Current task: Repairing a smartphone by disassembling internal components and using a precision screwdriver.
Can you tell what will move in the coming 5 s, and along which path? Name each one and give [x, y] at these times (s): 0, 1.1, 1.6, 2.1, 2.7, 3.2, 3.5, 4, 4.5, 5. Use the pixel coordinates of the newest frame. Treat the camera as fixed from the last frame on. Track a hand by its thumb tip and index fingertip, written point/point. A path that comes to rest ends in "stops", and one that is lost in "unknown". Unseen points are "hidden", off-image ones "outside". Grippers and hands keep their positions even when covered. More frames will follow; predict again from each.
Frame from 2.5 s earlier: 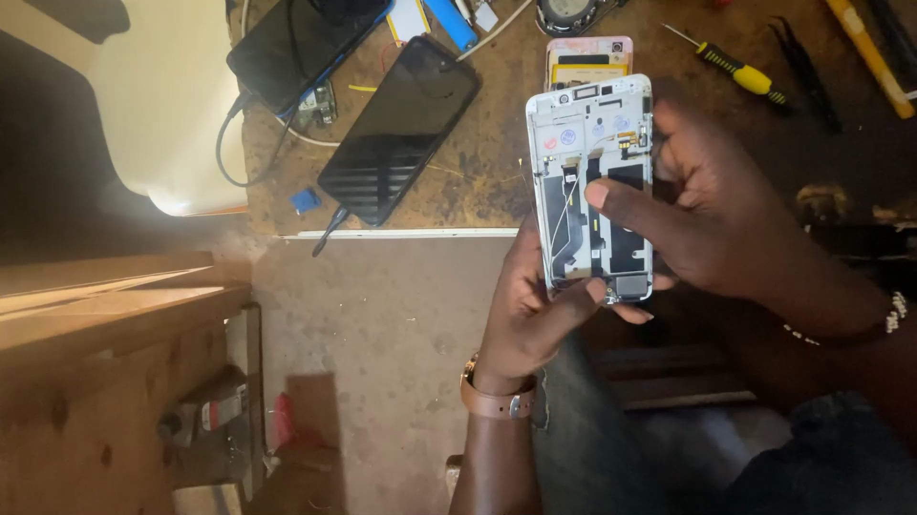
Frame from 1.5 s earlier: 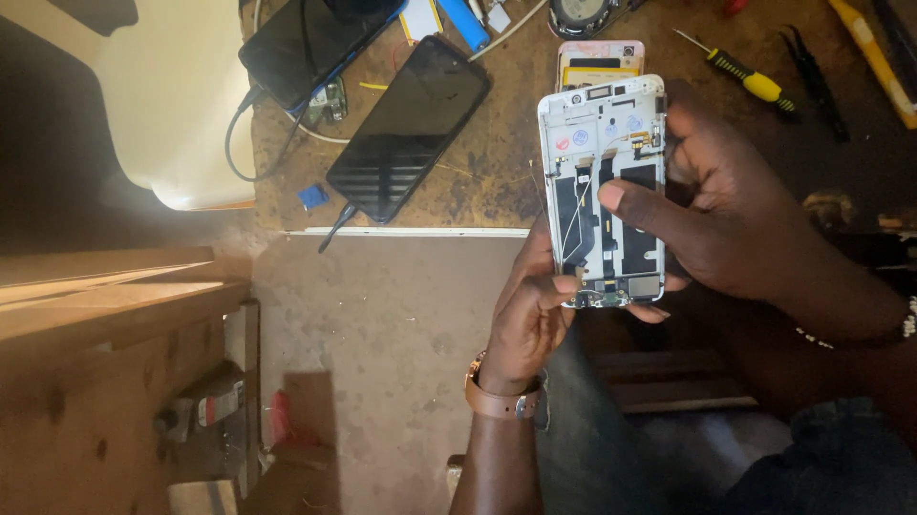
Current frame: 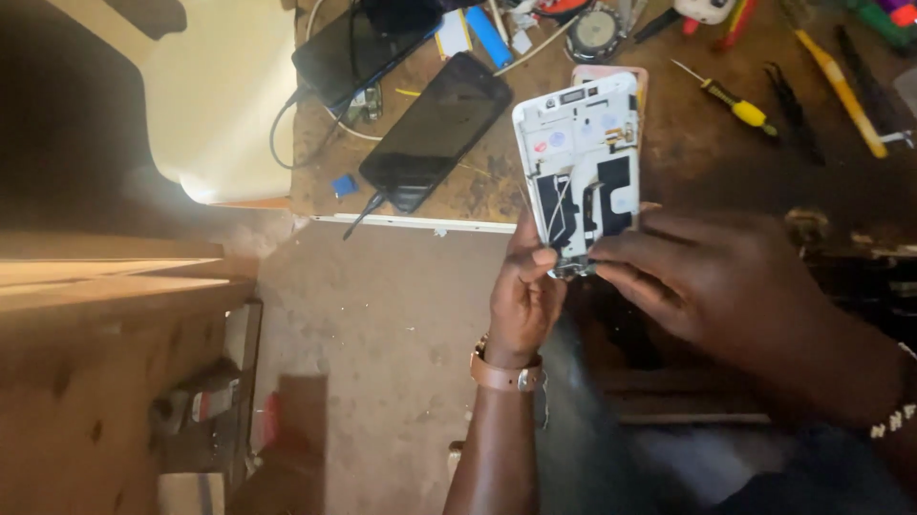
white smartphone frame with exposed internals: [579, 175] [557, 167] [547, 153] [637, 290] [596, 255] [591, 259] stops
left hand: [554, 247]/[573, 173] [556, 231]/[570, 167] [542, 231]/[531, 157] [584, 255]/[627, 171] [607, 244]/[627, 199] [602, 252]/[619, 192] [606, 252]/[620, 198] [599, 242]/[605, 204] [601, 241]/[610, 205] [607, 243]/[610, 208]
right hand: [601, 273]/[596, 253] [639, 206]/[662, 192] [626, 184]/[609, 166] [644, 237]/[630, 239] [633, 245]/[656, 201] [640, 227]/[645, 218] [646, 221]/[649, 216] [634, 234]/[637, 213] [633, 236]/[642, 214] [636, 222]/[642, 221]

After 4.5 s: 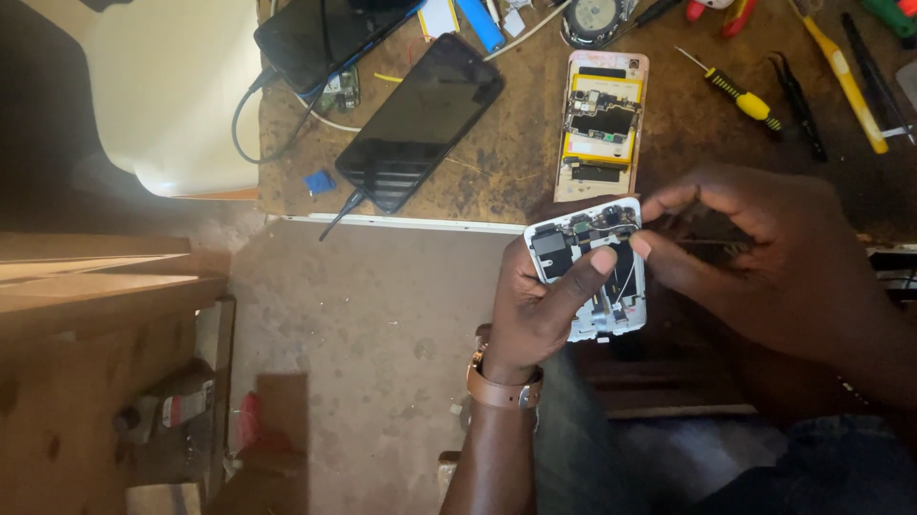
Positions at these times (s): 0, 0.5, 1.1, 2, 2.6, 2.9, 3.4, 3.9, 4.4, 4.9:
left hand: [607, 252]/[613, 211] [613, 255]/[614, 214] [611, 252]/[613, 211] [616, 253]/[617, 212] [604, 249]/[607, 214] [609, 250]/[607, 208] [602, 251]/[601, 209] [592, 248]/[593, 205] [601, 253]/[599, 209] [608, 253]/[620, 188]
right hand: [639, 244]/[648, 220] [642, 230]/[648, 229] [638, 232]/[646, 222] [644, 227]/[655, 223] [639, 227]/[643, 221] [641, 222]/[650, 221] [634, 223]/[644, 224] [627, 253]/[633, 218] [628, 244]/[640, 223] [627, 242]/[642, 227]

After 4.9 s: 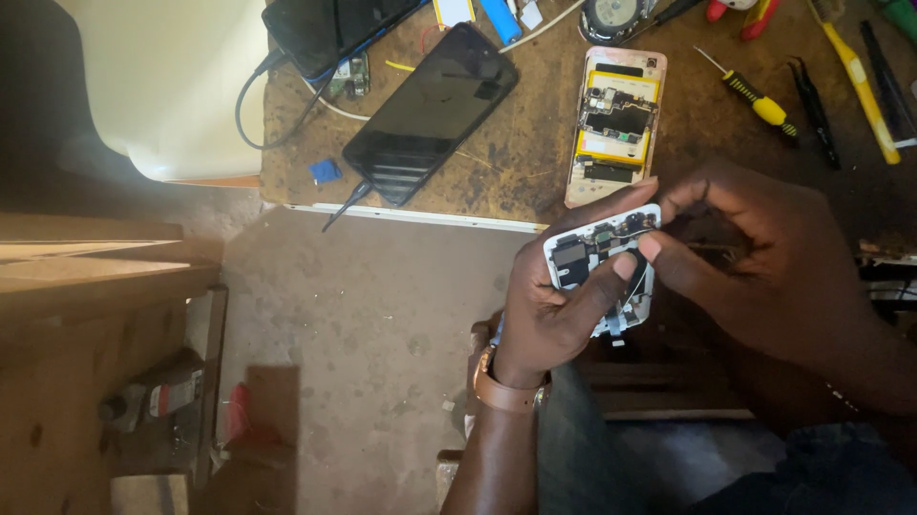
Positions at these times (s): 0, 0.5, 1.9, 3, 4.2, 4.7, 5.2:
left hand: [632, 256]/[645, 190] [636, 256]/[651, 193] [628, 251]/[627, 174] stops
right hand: [646, 246]/[662, 230] [648, 244]/[666, 234] [636, 240]/[613, 230] [629, 235]/[620, 244] [634, 239]/[619, 242] [633, 239]/[625, 252] [633, 239]/[620, 245]

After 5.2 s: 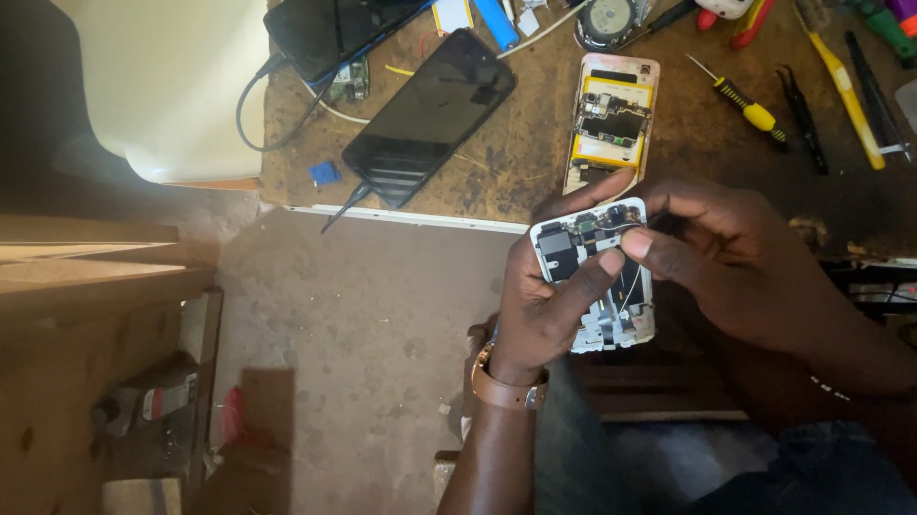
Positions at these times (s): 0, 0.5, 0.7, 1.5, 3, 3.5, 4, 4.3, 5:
white smartphone frame with exposed internals: [595, 275] [592, 284] [583, 300] [576, 298] [598, 284] stops
left hand: [617, 251]/[618, 179] [600, 264]/[621, 190] [592, 282]/[636, 206] [585, 268]/[618, 204] [608, 257]/[629, 203] [612, 255]/[626, 193] [606, 254]/[622, 194] stops
right hand: [629, 241]/[615, 247] [696, 106]/[648, 125] [538, 127]/[497, 68] [485, 158]/[411, 89] unknown

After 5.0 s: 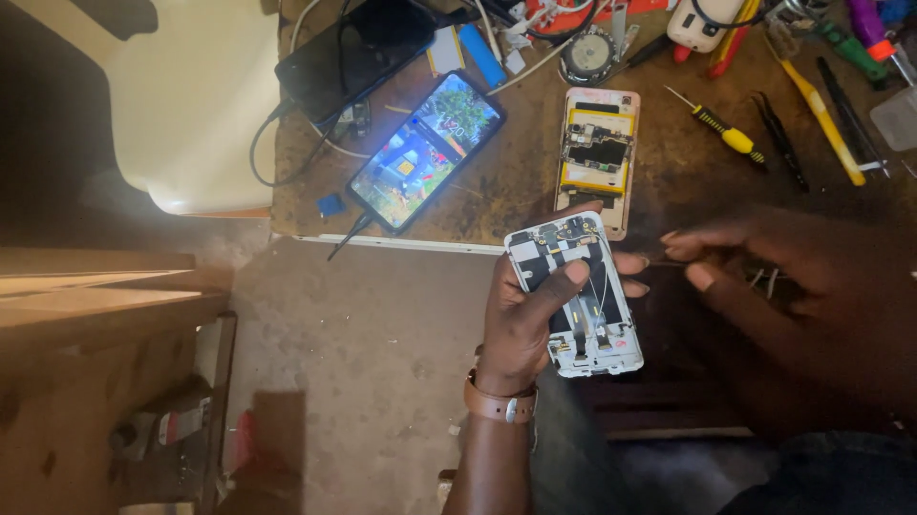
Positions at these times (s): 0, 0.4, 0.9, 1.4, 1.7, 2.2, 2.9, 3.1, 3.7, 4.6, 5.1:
white smartphone frame with exposed internals: [576, 293] [575, 294] [575, 293] [597, 302] [600, 305] [596, 298] [594, 293] [595, 293] [602, 303] [588, 301] [585, 301]
left hand: [586, 267]/[599, 212] [583, 265]/[599, 212] [583, 265]/[598, 211] [614, 278]/[611, 196] [621, 286]/[617, 199] [621, 286]/[626, 209] [624, 284]/[624, 210] [621, 283]/[623, 211] [615, 279]/[603, 185] [587, 264]/[590, 190] [581, 264]/[584, 188]
right hand: [699, 273]/[677, 244] [681, 281]/[657, 250] [683, 276]/[657, 247] [657, 276]/[641, 238] [637, 278]/[612, 256] [634, 280]/[610, 267] [619, 284]/[592, 266] [621, 283]/[591, 263] [624, 264]/[605, 258] [611, 278]/[589, 251] [595, 302]/[585, 255]

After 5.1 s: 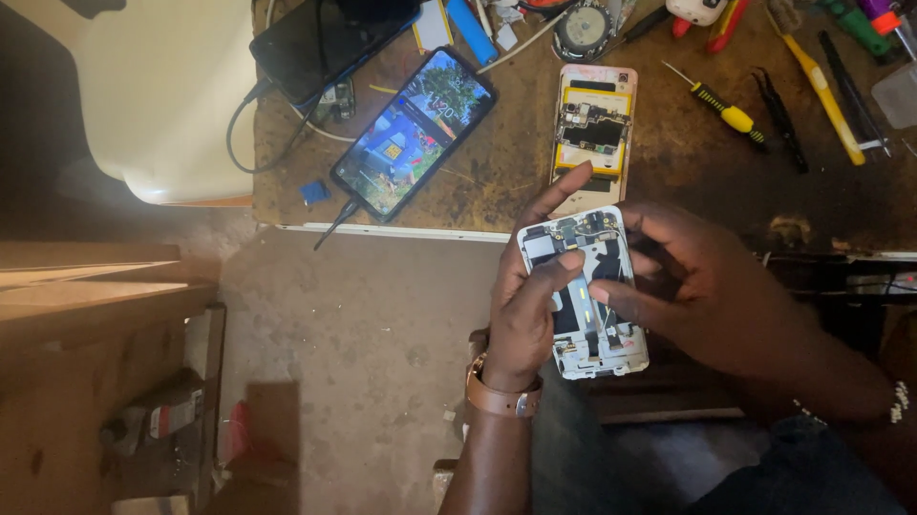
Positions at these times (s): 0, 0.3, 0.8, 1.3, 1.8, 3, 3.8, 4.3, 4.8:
white smartphone frame with exposed internals: [585, 292] [580, 288] [578, 287] [581, 289] [518, 267] [567, 285] [517, 267] stops
left hand: [581, 254]/[583, 173] [572, 249]/[574, 172] [573, 252]/[580, 177] [563, 251]/[590, 188] [464, 229]/[499, 215] [529, 247]/[579, 191] [450, 231]/[509, 205] [438, 233]/[493, 195] [439, 233]/[496, 189]
right hand: [595, 292]/[583, 243] [590, 311]/[580, 249] [598, 320]/[586, 215] [681, 233]/[661, 160] [685, 180]/[690, 136] [658, 196]/[653, 145] [826, 100]/[832, 81] [730, 144]/[739, 112] [746, 136]/[746, 101]

